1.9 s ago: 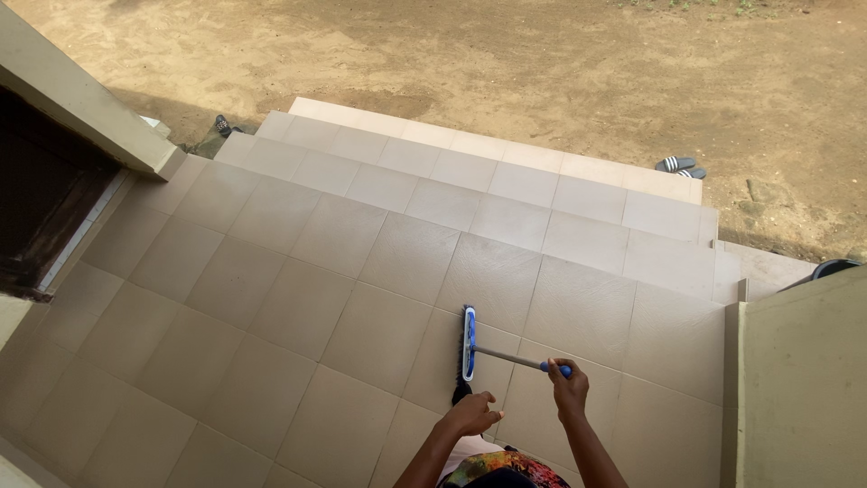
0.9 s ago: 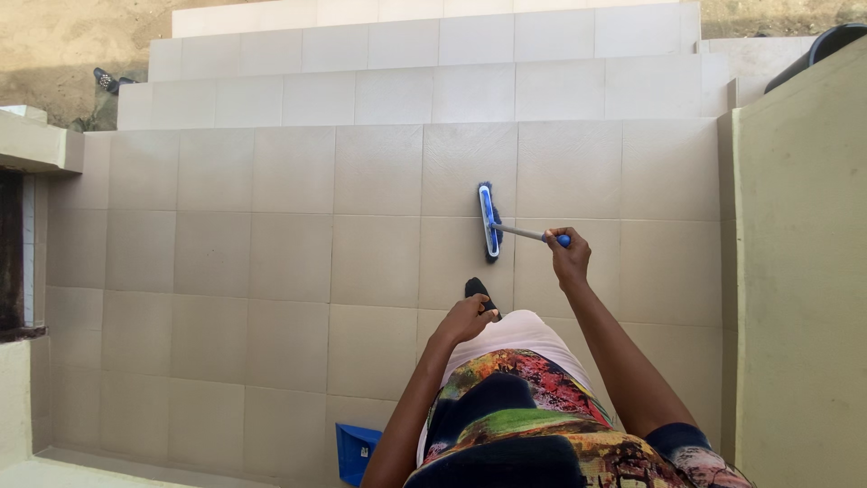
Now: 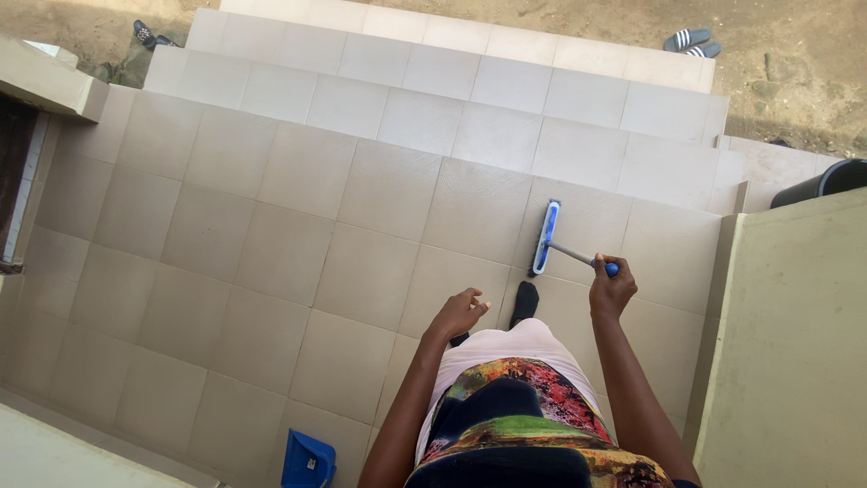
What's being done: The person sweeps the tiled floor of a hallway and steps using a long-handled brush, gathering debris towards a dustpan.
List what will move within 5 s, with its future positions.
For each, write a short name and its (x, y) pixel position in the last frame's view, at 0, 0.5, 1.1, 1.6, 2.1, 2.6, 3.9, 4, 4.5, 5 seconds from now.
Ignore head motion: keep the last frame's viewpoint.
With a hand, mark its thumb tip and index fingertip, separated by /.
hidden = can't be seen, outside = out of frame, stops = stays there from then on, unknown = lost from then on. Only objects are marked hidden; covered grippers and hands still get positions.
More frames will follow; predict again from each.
blue and white long-handled brush: (559, 248) (521, 227) (496, 225) (555, 170) (514, 157) (382, 167) (415, 185) (433, 200) (446, 211) (364, 191)
left hand: (489, 304)/(477, 293) (495, 283)/(480, 275) (543, 281)/(526, 274) (537, 246)/(521, 240) (492, 210)/(479, 208) (449, 204)/(438, 210) (448, 161)/(448, 180) (458, 161)/(460, 180) (468, 167)/(474, 185) (437, 146)/(445, 164)
right hand: (598, 255)/(601, 263) (562, 223)/(564, 227) (545, 239)/(548, 230) (601, 192)/(602, 192) (551, 151)/(554, 155) (444, 152)/(442, 149) (429, 161)/(425, 168) (441, 170)/(439, 176) (446, 182)/(445, 186) (367, 173)/(367, 175)

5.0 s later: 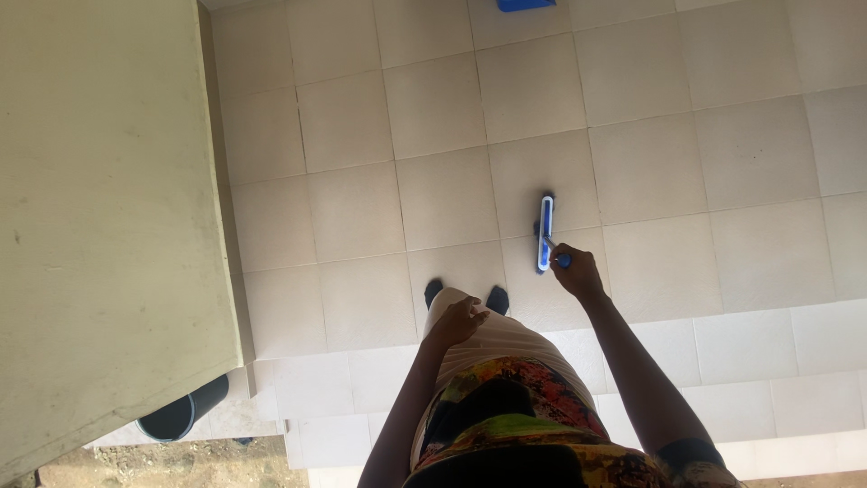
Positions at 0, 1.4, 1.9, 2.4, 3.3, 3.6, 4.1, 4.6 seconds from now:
blue and white long-handled brush: (549, 241) (461, 179) (422, 161) (454, 122) (489, 55) (489, 46) (438, 34) (374, 20)
left hand: (487, 314)/(476, 301) (439, 225)/(431, 218) (418, 207)/(411, 204) (433, 197)/(426, 193) (456, 136)/(445, 136) (441, 119)/(432, 123) (412, 64)/(405, 70) (395, 61)/(388, 69)
right hand: (553, 261)/(553, 259) (477, 200)/(477, 201) (440, 172)/(439, 173) (470, 141)/(466, 139) (505, 69)/(502, 68) (492, 57)/(505, 62) (440, 47)/(444, 52) (384, 29)/(385, 31)

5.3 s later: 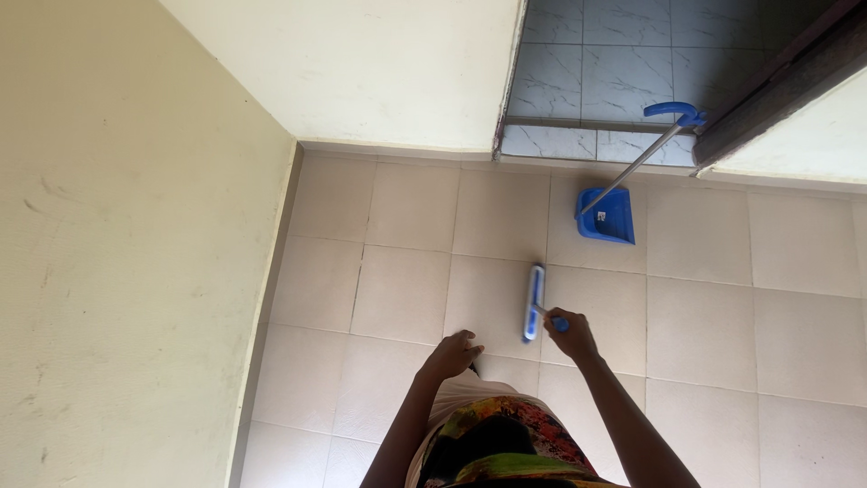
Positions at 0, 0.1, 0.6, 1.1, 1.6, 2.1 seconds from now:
blue and white long-handled brush: (540, 310) (505, 299) (493, 274) (536, 255) (564, 241) (664, 257)
left hand: (481, 349)/(470, 338) (479, 346)/(469, 336) (473, 343)/(462, 337) (513, 331)/(500, 320) (577, 306)/(558, 297) (614, 278)/(594, 265)
right hand: (543, 320)/(543, 320) (519, 315)/(518, 314) (524, 288)/(521, 285) (549, 283)/(547, 279) (594, 262)/(589, 255) (685, 271)/(681, 267)

